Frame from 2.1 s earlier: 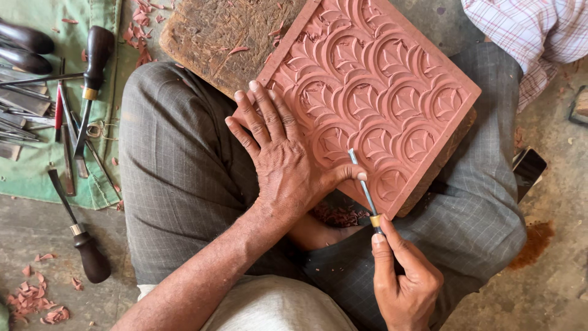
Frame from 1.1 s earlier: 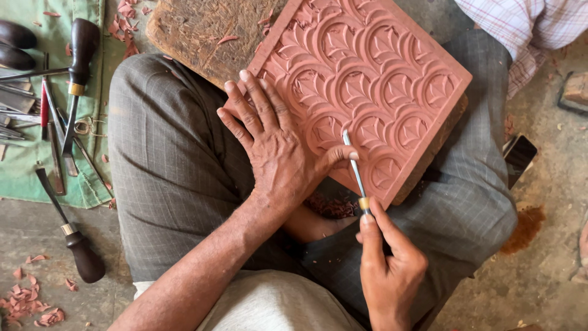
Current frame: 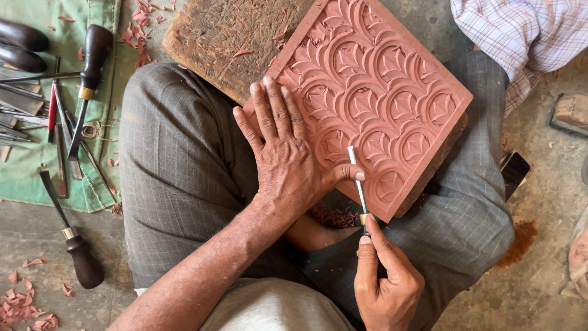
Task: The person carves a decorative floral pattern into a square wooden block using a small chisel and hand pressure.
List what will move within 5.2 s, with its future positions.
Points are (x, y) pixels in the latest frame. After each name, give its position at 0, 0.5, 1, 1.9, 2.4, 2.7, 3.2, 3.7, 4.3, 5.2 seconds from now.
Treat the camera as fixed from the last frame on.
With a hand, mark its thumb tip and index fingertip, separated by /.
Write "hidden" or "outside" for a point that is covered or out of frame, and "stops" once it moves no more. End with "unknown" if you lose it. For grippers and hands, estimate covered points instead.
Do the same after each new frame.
small chisel with dark handle and brass ferrule: (365, 216) (360, 213) (382, 195) (360, 212) (365, 209) (359, 211) (357, 207) stops
left hand: (364, 173)/(284, 89) (363, 168)/(282, 86) (363, 170)/(282, 83) (365, 169)/(288, 80) (366, 175)/(287, 80) (365, 172)/(290, 80) (365, 169)/(290, 80) (366, 173)/(290, 78) stops
right hand: (366, 237)/(372, 215) (362, 234)/(369, 210) (382, 222)/(393, 197) (360, 234)/(369, 211) (365, 233)/(375, 208) (359, 235)/(369, 211) (354, 233)/(363, 207) (358, 236)/(366, 208) (358, 232)/(366, 205) (361, 232)/(368, 205)

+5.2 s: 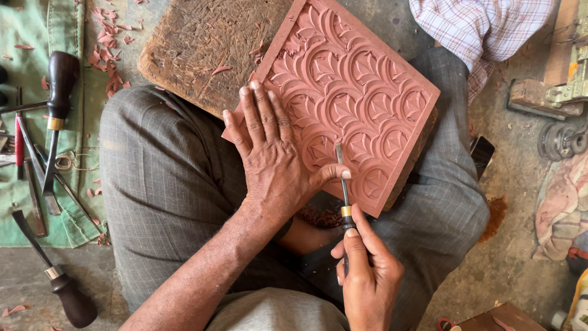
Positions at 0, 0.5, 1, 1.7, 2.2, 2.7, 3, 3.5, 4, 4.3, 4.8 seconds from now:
small chisel with dark handle and brass ferrule: (346, 210) (347, 207) (348, 205) (348, 208) (350, 205) (359, 199) (422, 191) (479, 235) (478, 234) (478, 233) (469, 229)
left hand: (351, 172)/(268, 91) (352, 170)/(266, 92) (353, 169)/(264, 90) (350, 172)/(268, 92) (351, 170)/(263, 92) (351, 167)/(262, 93) (331, 191)/(283, 123) (370, 225)/(347, 231) (371, 211)/(354, 221) (362, 204)/(341, 210) (377, 197)/(353, 216)
right hand: (350, 235)/(354, 208) (352, 231)/(355, 205) (351, 227)/(355, 202) (350, 233)/(354, 206) (355, 228)/(357, 200) (370, 219)/(367, 194) (437, 221)/(434, 190) (473, 255)/(485, 236) (465, 247)/(486, 232) (466, 246)/(488, 231) (455, 246)/(473, 231)

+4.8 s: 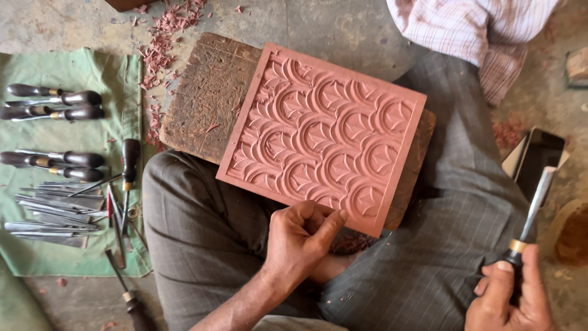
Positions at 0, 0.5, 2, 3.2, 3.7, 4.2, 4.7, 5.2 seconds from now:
small chisel with dark handle and brass ferrule: (518, 245) (384, 200) (372, 182) (366, 187) (359, 181) (359, 186) (357, 186) (353, 185)
left hand: (343, 211)/(320, 232) (336, 164)/(252, 113) (336, 151)/(247, 115) (340, 155)/(252, 110) (338, 148)/(252, 108) (339, 153)/(249, 108) (336, 149)/(248, 108) (333, 147)/(250, 108)
right hand: (502, 269)/(526, 247) (387, 226)/(392, 198) (381, 198)/(377, 175) (373, 202)/(372, 180) (366, 198)/(366, 176) (367, 202)/(367, 180) (362, 202)/(364, 181) (358, 202)/(360, 180)

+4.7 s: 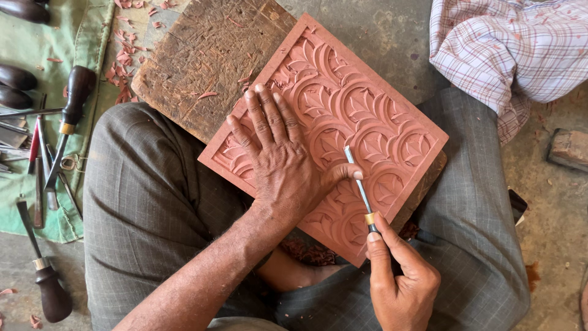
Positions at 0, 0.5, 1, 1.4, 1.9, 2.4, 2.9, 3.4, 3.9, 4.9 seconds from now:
small chisel with dark handle and brass ferrule: (370, 217) (367, 216) (360, 206) (360, 218) (354, 218) (351, 214) (348, 209) (355, 197) (348, 214) (354, 213)
left hand: (361, 173)/(274, 94) (360, 170)/(275, 95) (357, 164)/(272, 93) (358, 181)/(278, 79) (356, 176)/(280, 80) (355, 171)/(280, 80) (353, 166)/(279, 78) (355, 162)/(280, 77) (354, 177)/(285, 70) (355, 173)/(288, 72)
right hand: (372, 236)/(379, 214) (370, 236)/(377, 213) (364, 229)/(374, 206) (356, 248)/(368, 218) (353, 239)/(359, 217) (350, 235)/(357, 213) (346, 231)/(356, 208) (354, 226)/(366, 201) (345, 238)/(356, 215) (352, 239)/(363, 212)

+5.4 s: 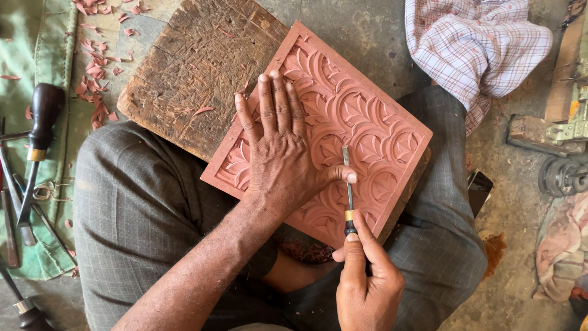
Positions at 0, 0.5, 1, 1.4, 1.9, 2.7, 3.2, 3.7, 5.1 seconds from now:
small chisel with dark handle and brass ferrule: (350, 214) (361, 201) (352, 213) (355, 210) (360, 213) (360, 209) (384, 215) (361, 225) (366, 213)
left hand: (359, 179)/(286, 84) (360, 176)/(286, 81) (360, 177)/(286, 84) (361, 173)/(284, 83) (364, 180)/(287, 83) (363, 172)/(286, 83) (361, 183)/(287, 95) (338, 225)/(361, 184) (336, 224)/(358, 175)
right hand: (351, 238)/(357, 213) (362, 226)/(368, 201) (354, 238)/(359, 213) (359, 234)/(363, 209) (363, 240)/(368, 214) (364, 229)/(367, 205) (386, 244)/(392, 216) (362, 252)/(368, 226) (370, 234)/(374, 211)

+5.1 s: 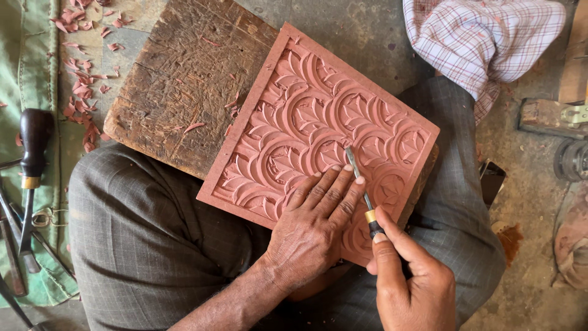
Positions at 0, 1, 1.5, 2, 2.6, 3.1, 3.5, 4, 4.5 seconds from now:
small chisel with dark handle and brass ferrule: (371, 215) (379, 216) (379, 214) (463, 209) (472, 157) (463, 157) (483, 197) (340, 298) (330, 293)
left hand: (340, 228)/(360, 177) (347, 239)/(361, 177) (346, 227)/(363, 174) (368, 222)/(359, 153) (380, 290)/(381, 285) (327, 299)/(328, 299) (364, 312)/(366, 306) (342, 260)/(344, 259) (325, 233)/(327, 245)
right hand: (377, 238)/(379, 213) (388, 237)/(385, 214) (389, 238)/(386, 209) (462, 238)/(464, 209) (466, 170)/(450, 162) (459, 164)/(445, 171) (469, 209)/(460, 209) (339, 321)/(345, 283) (332, 318)/(335, 282)

